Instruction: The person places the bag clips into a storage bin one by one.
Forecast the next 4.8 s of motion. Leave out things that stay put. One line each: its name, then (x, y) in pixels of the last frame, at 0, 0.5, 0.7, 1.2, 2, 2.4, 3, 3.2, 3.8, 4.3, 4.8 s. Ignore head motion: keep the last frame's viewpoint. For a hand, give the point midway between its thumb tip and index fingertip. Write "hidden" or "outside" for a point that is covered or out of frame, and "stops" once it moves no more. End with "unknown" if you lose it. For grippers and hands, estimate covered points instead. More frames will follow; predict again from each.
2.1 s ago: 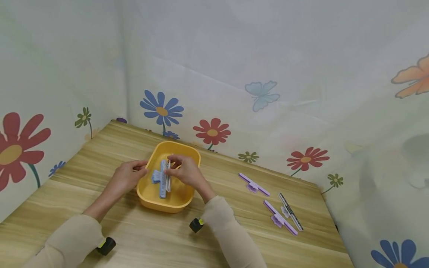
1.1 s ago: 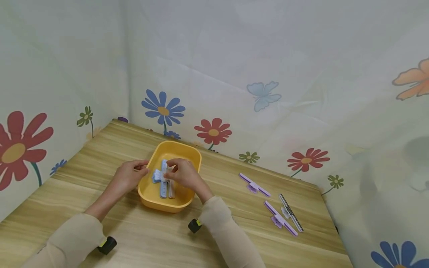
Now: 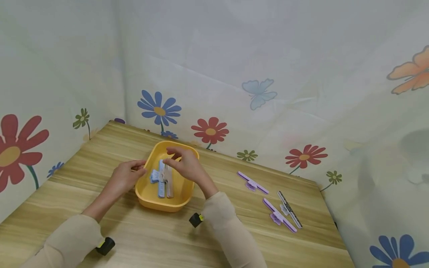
right hand: (162, 155) (165, 143) (164, 141) (173, 139) (200, 139) (217, 141) (243, 150) (251, 154) (269, 163) (281, 171) (291, 179)

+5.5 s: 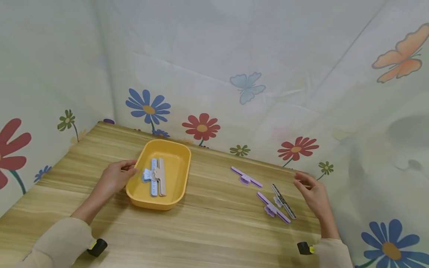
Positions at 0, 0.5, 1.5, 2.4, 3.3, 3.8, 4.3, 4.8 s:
black and white bag clip: (282, 201) (282, 201) (281, 200) (282, 201) (283, 200) (288, 200) (295, 195) (298, 188)
right hand: (289, 176) (283, 184) (273, 197) (272, 199) (273, 198) (279, 193) (287, 185) (291, 179)

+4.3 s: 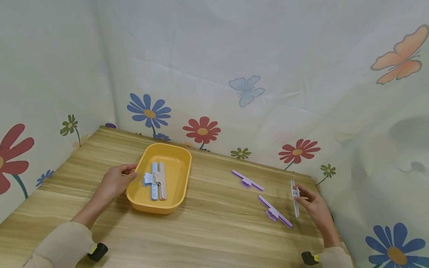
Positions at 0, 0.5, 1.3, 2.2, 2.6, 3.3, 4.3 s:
black and white bag clip: (295, 197) (298, 190) (297, 182) (280, 177) (270, 174) (249, 167) (222, 163)
right hand: (289, 188) (292, 182) (291, 173) (275, 168) (264, 166) (244, 160) (218, 154)

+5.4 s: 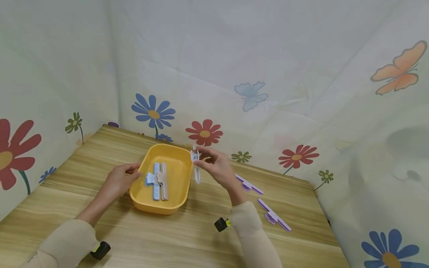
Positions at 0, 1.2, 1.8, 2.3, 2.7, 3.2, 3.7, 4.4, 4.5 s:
black and white bag clip: (196, 163) (169, 161) (168, 161) (168, 166) (166, 171) (165, 176) (165, 179) (169, 181) (170, 182)
right hand: (191, 155) (166, 152) (164, 152) (164, 157) (162, 163) (161, 168) (160, 171) stops

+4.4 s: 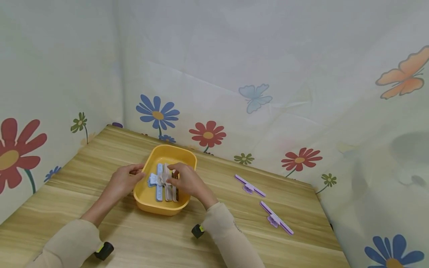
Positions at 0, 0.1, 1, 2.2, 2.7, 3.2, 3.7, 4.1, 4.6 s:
right hand: (164, 173) (164, 173) (169, 160) (178, 148) (191, 149) (202, 151) (212, 153) (220, 155) (232, 158)

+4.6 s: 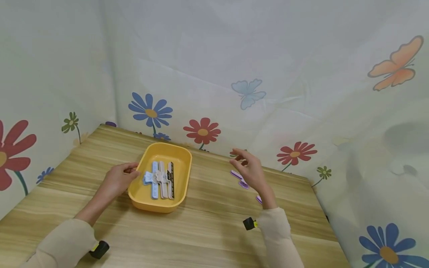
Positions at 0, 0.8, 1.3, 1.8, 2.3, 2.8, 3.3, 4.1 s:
purple bag clip: (259, 199) (259, 199) (259, 199) (259, 199) (259, 199) (259, 199) (278, 215) (276, 213)
right hand: (226, 155) (246, 163) (255, 169) (263, 179) (268, 189) (269, 200) (265, 208) (262, 212)

